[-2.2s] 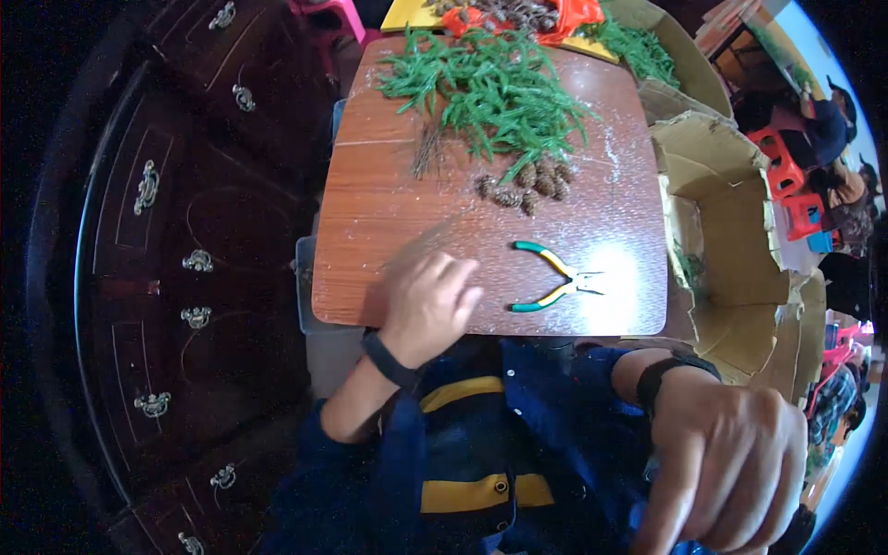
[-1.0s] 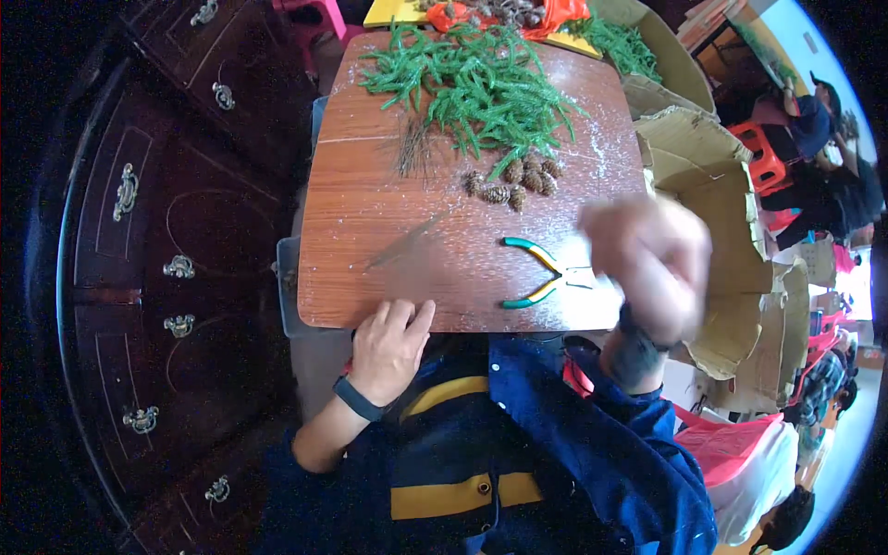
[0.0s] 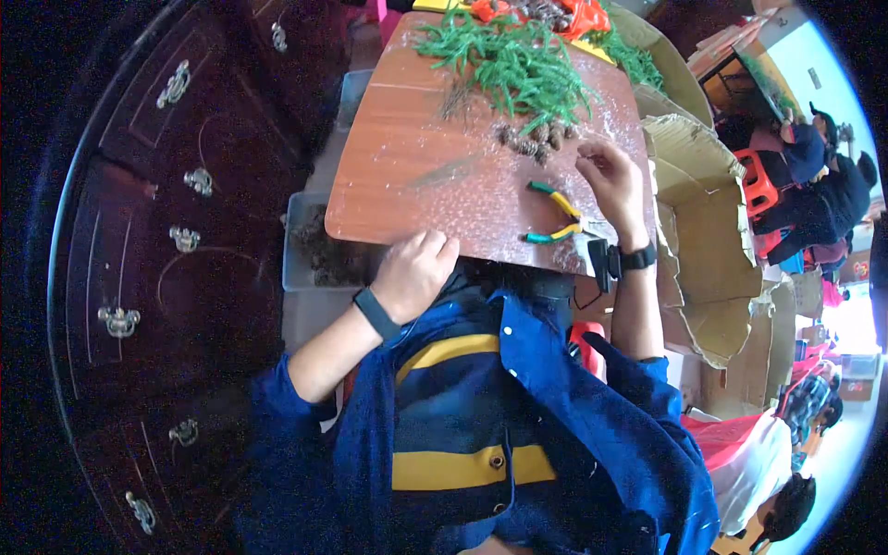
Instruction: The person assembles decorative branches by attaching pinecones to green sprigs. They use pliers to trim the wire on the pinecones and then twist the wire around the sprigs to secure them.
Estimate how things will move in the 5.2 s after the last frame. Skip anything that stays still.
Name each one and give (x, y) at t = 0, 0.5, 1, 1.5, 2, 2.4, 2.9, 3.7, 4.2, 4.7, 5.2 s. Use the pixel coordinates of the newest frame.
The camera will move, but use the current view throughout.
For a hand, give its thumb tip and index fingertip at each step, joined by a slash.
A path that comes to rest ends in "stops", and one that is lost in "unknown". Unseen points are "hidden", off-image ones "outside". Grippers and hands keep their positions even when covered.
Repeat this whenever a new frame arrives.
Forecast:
small brown pinecone: (588, 155) (607, 214) (699, 232) (698, 254) (681, 250) (683, 269) (691, 281) (687, 281) (674, 285) (667, 286) (670, 296)
left hand: (445, 260)/(452, 244) (543, 191)/(555, 174) (716, 188)/(718, 186) (682, 274)/(686, 272) (674, 282)/(674, 283) (664, 276)/(661, 281) (672, 283)/(669, 288) (664, 281)/(661, 286) (658, 285)/(655, 292) (645, 281)/(644, 288) (646, 286)/(645, 290)
right hand: (584, 162)/(583, 156) (615, 208)/(608, 193) (708, 226)/(693, 209) (710, 244)/(694, 229) (696, 239)/(684, 228) (691, 266)/(679, 244) (693, 286)/(686, 249) (682, 287)/(681, 253) (678, 282)/(670, 256) (672, 282)/(657, 260) (685, 276)/(668, 266)

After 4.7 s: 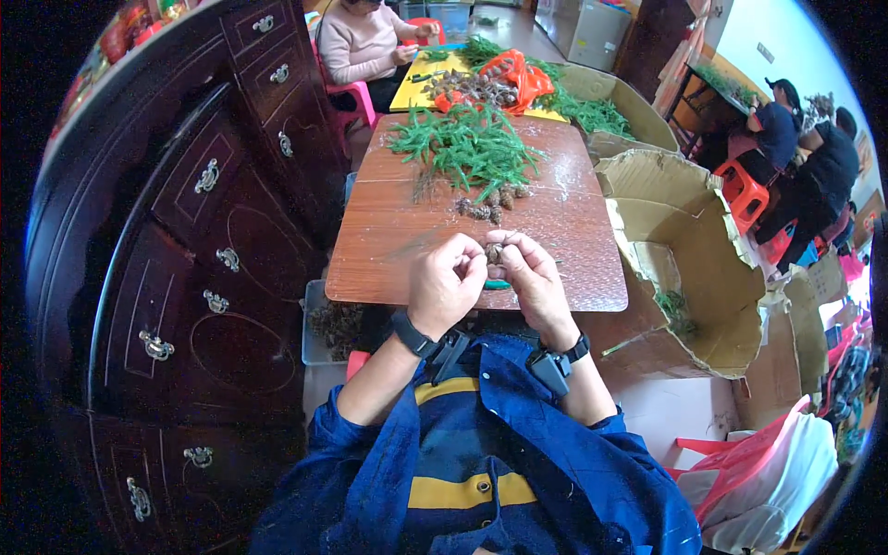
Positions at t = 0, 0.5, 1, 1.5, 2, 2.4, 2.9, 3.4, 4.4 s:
small brown pinecone: (494, 254) (499, 260) (493, 273) (490, 272) hidden hidden hidden hidden hidden
left hand: (479, 256)/(478, 261) (480, 260)/(479, 262) (476, 255)/(475, 246) (478, 261)/(477, 254) (515, 243)/(515, 244) (580, 241)/(580, 244) (626, 256)/(625, 258) (607, 244)/(604, 247) (568, 248)/(565, 252)
right hand: (502, 252)/(490, 242) (513, 245)/(499, 243) (502, 259)/(487, 258) (497, 261)/(484, 257) (538, 241)/(530, 236) (605, 228)/(595, 229) (658, 241)/(647, 245) (633, 235)/(620, 240) (589, 233)/(575, 244)

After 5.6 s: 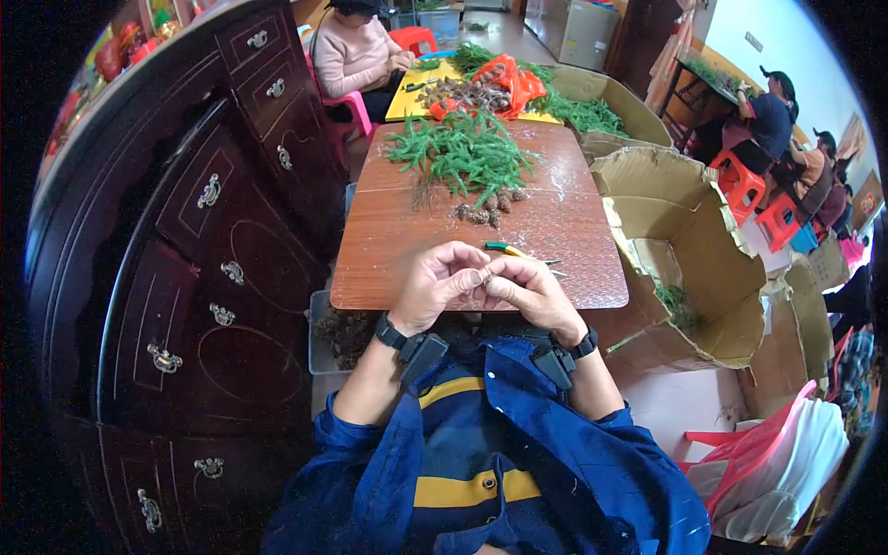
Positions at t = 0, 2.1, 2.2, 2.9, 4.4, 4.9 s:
green and yellow pliers: (516, 255) (516, 255) (516, 255) (516, 255) (551, 266) (555, 258)
small brown pinecone: hidden (470, 294) (471, 294) (551, 258) (620, 223) (612, 225)
left hand: (480, 269)/(484, 266) (457, 288)/(460, 288) (458, 288)/(462, 288) (524, 267)/(518, 236) (542, 297)/(548, 257) (539, 291)/(551, 241)
right hand: (489, 283)/(477, 283) (466, 297)/(471, 286) (467, 296)/(471, 285) (557, 238)/(546, 240) (605, 222)/(620, 209) (597, 226)/(611, 215)

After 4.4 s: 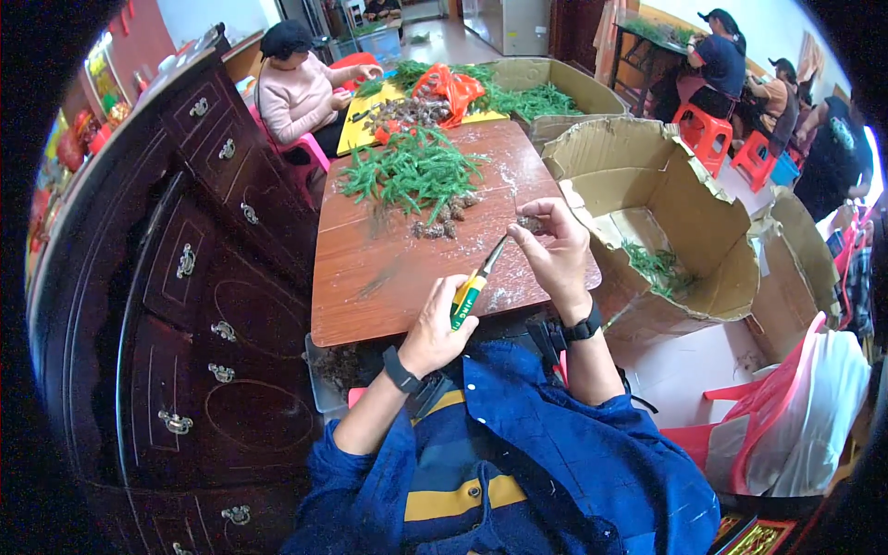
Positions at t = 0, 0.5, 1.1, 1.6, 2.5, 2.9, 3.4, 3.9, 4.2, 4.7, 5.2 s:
green and yellow pliers: (473, 284) (473, 276) (472, 275) (466, 276) (467, 278) (467, 275) (476, 279) (457, 288) (456, 289) (437, 251) (450, 251)
small brown pinecone: (530, 225) (522, 230) (521, 234) (518, 237) (511, 248) (513, 248) (515, 247) hidden hidden hidden hidden
left hand: (472, 315)/(468, 276) (466, 311)/(465, 261) (462, 311)/(462, 262) (458, 309)/(460, 266) (463, 302)/(463, 271) (461, 302)/(461, 272) (468, 304)/(470, 274) (452, 311)/(451, 281) (448, 317)/(449, 283) (440, 279)/(436, 250) (444, 267)/(438, 236)
right hand: (514, 228)/(527, 211) (506, 235)/(517, 221) (501, 240)/(512, 227) (499, 242)/(507, 229) (501, 235)/(495, 236) (498, 233)/(501, 235) (512, 226)/(509, 252) (484, 248)/(484, 249) (487, 248)/(483, 256) (496, 223)/(492, 229) (485, 196)/(492, 194)

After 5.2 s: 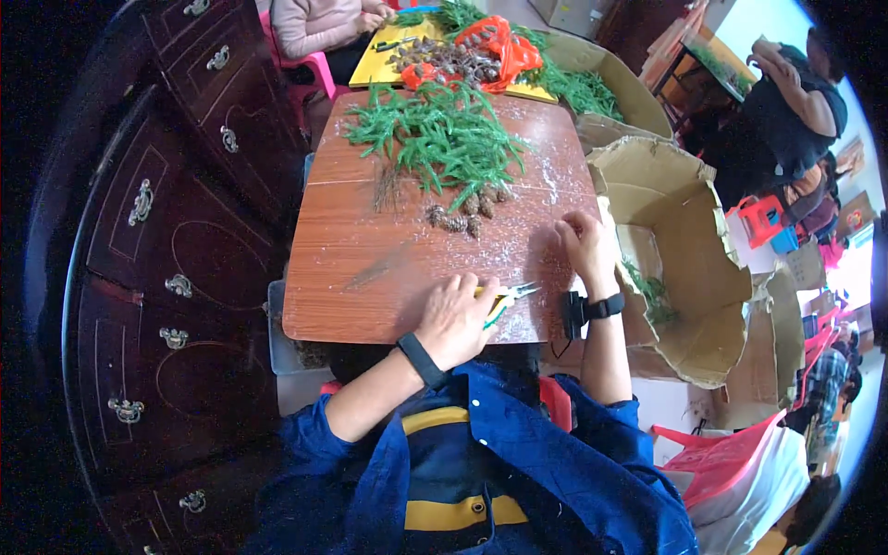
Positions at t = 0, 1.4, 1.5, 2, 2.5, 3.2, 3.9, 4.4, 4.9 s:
green and yellow pliers: (502, 298) (509, 351) stops
small brown pinecone: (502, 194) (504, 260) (497, 268) (425, 322) (395, 333) (407, 322) (423, 344) (422, 345) (416, 346)
left hand: (492, 323)/(495, 279) (392, 382)/(384, 357) (395, 392)/(388, 367) (396, 414)/(388, 390) (375, 429)/(374, 411) (359, 421)/(360, 420) (412, 443)/(412, 442) (408, 430)/(412, 432) (402, 429)/(404, 434)
right hand: (560, 227)/(566, 224) (527, 305)/(512, 291) (521, 325)/(505, 312) (436, 400)/(432, 386) (400, 414)/(406, 401) (412, 406)/(411, 394) (422, 455)/(432, 423) (417, 451)/(428, 421) (428, 444)/(416, 422)

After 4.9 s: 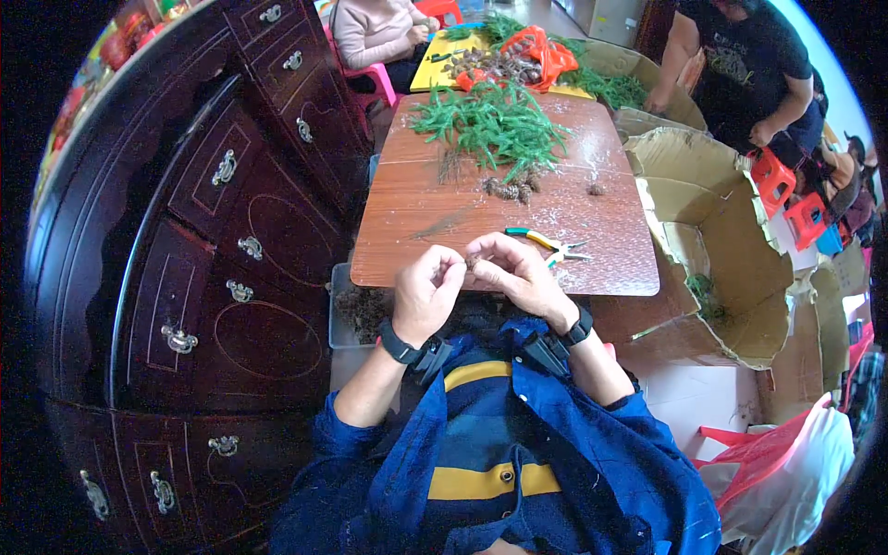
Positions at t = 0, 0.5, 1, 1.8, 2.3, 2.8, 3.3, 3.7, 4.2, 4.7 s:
small brown pinecone: (473, 262) (468, 268) (478, 273) (489, 258) (484, 255) (478, 257) (478, 259) (470, 264) (471, 277) (475, 288)
thin brown wire: (466, 276) (457, 283) (448, 291) (470, 273) (483, 262) hidden hidden hidden (430, 296) (428, 301)
right hand: (478, 266)/(469, 253) (475, 264)/(465, 258) (487, 253)/(470, 261) (494, 252)/(482, 252) (495, 246)/(483, 242) (485, 253)/(476, 249) (485, 250)/(478, 244) (481, 252)/(474, 250) (477, 263)/(470, 265) (482, 274)/(475, 273)

